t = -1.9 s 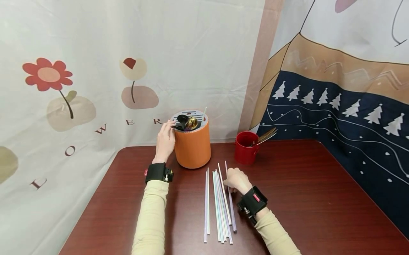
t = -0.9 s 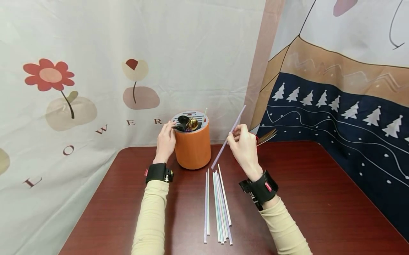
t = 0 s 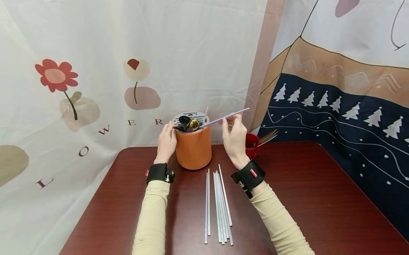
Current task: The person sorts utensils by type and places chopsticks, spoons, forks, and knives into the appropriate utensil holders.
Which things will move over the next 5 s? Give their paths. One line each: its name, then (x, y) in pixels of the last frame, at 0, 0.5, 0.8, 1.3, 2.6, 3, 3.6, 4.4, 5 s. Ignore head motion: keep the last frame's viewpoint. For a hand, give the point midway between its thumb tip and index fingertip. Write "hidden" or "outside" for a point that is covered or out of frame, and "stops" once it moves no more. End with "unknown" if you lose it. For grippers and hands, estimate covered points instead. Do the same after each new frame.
purple chopstick: (224, 118) (215, 118) (194, 110) hidden hidden hidden hidden hidden hidden
pale pink chopstick: (225, 195) (225, 195) (225, 195) (225, 195) (225, 194) (225, 193) (224, 171) (232, 129) (226, 116)
right hand: (226, 117) (217, 119) (214, 128) (219, 163) (226, 195) (226, 194) (225, 176) (225, 137) (216, 119)

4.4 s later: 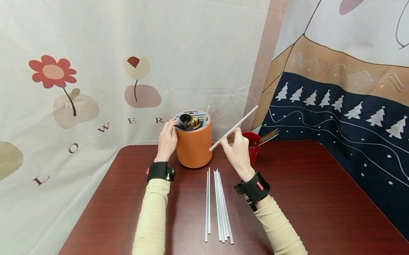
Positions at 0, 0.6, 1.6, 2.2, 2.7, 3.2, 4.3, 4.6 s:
pale pink chopstick: (234, 128) (228, 115) (204, 117) stops
purple chopstick: (226, 208) (226, 208) (226, 208) (226, 208) (226, 208) (225, 207) (230, 171) (235, 157)
right hand: (227, 136) (218, 118) (213, 131) (217, 165) (225, 193) (225, 196) (232, 165) (238, 157)

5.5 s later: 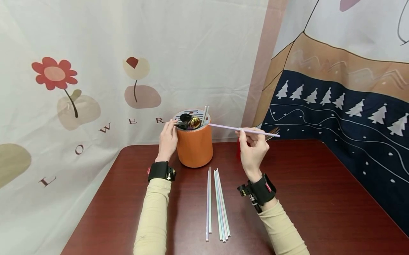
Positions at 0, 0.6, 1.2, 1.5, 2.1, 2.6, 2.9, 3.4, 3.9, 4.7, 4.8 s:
purple chopstick: (243, 130) (220, 114) (205, 112) stops
pale green chopstick: (223, 202) (223, 202) (223, 202) (223, 202) (223, 202) (223, 202) (223, 201) (226, 201) (228, 198) (226, 173) (226, 169)
right hand: (245, 130) (221, 114) (217, 124) (221, 142) (222, 180) (225, 195) (224, 195) (224, 195) (226, 192) (227, 170) (228, 168)

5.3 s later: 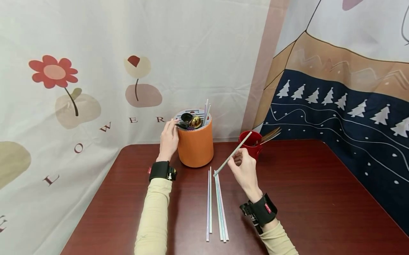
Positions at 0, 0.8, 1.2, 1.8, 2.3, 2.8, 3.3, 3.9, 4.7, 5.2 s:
pale green chopstick: (233, 154) (237, 132) (223, 117) (204, 115) (204, 115) (204, 115) hidden hidden hidden hidden
pink chopstick: (222, 205) (222, 205) (222, 205) (222, 205) (222, 205) (222, 205) (221, 205) (223, 204) (227, 169) (231, 157)
right hand: (233, 157) (234, 130) (220, 120) (215, 134) (216, 164) (221, 188) (222, 196) (222, 196) (229, 166) (233, 158)

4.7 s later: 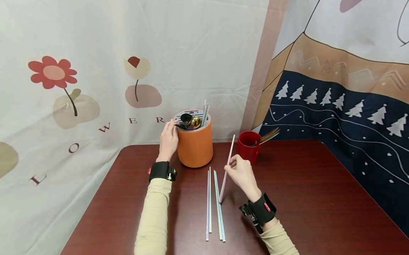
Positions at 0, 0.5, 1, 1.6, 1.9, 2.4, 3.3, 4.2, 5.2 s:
pink chopstick: (227, 169) (232, 157) (238, 151) (232, 126) (220, 116) (205, 117) hidden hidden hidden
light blue chopstick: (220, 206) (220, 206) (220, 206) (220, 206) (220, 206) (220, 206) (220, 206) (220, 207) (222, 188)
right hand: (229, 166) (233, 158) (237, 150) (230, 125) (218, 118) (216, 126) (218, 177) (219, 195) (222, 179)

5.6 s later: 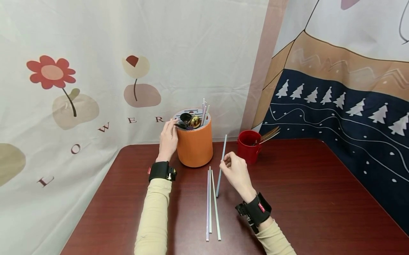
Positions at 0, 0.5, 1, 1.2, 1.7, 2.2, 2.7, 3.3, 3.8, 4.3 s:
light blue chopstick: (222, 166) (226, 147) (232, 118) (229, 113) (215, 114) (205, 116) hidden hidden hidden hidden
pale green chopstick: (215, 205) (215, 205) (215, 205) (215, 205) (215, 205) (215, 205) (215, 205) (214, 205) (218, 200) (222, 176)
right hand: (224, 162) (228, 148) (233, 119) (231, 114) (215, 117) (214, 146) (216, 184) (217, 197) (218, 194) (224, 173)

